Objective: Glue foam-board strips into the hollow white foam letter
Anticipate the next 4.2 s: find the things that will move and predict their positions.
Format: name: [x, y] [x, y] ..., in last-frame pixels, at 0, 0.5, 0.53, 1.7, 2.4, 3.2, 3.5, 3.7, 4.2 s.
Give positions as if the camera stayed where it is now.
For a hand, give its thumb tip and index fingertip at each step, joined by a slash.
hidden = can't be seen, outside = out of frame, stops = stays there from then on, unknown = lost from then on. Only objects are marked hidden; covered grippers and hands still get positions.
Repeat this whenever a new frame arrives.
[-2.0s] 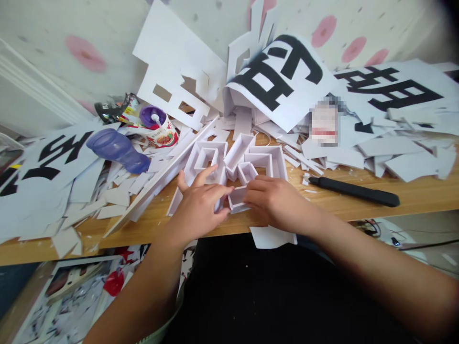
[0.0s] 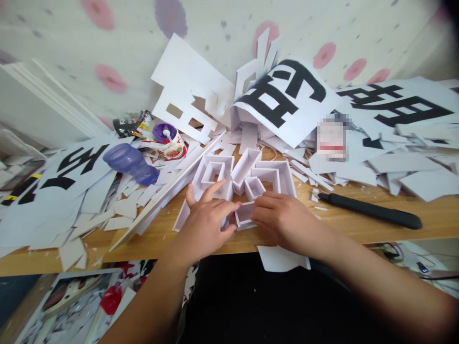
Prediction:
right hand: [258, 217]/[261, 227] [259, 216]/[260, 227] [259, 217]/[260, 227] [255, 218]/[257, 225] [254, 218]/[258, 223] [285, 198]/[278, 200] [280, 201]/[274, 200] [280, 202]/[272, 199] [277, 206]/[272, 202]

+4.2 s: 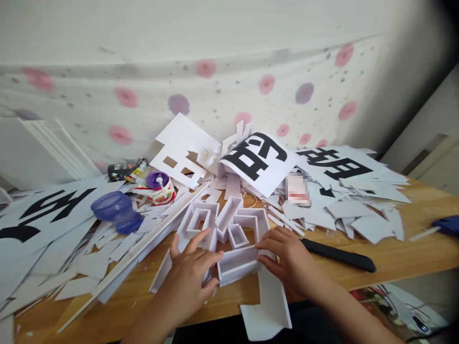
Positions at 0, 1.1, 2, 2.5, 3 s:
right hand: [259, 255]/[254, 251] [259, 254]/[254, 250] [258, 255]/[253, 250] [260, 255]/[256, 252] [300, 212]/[299, 212]

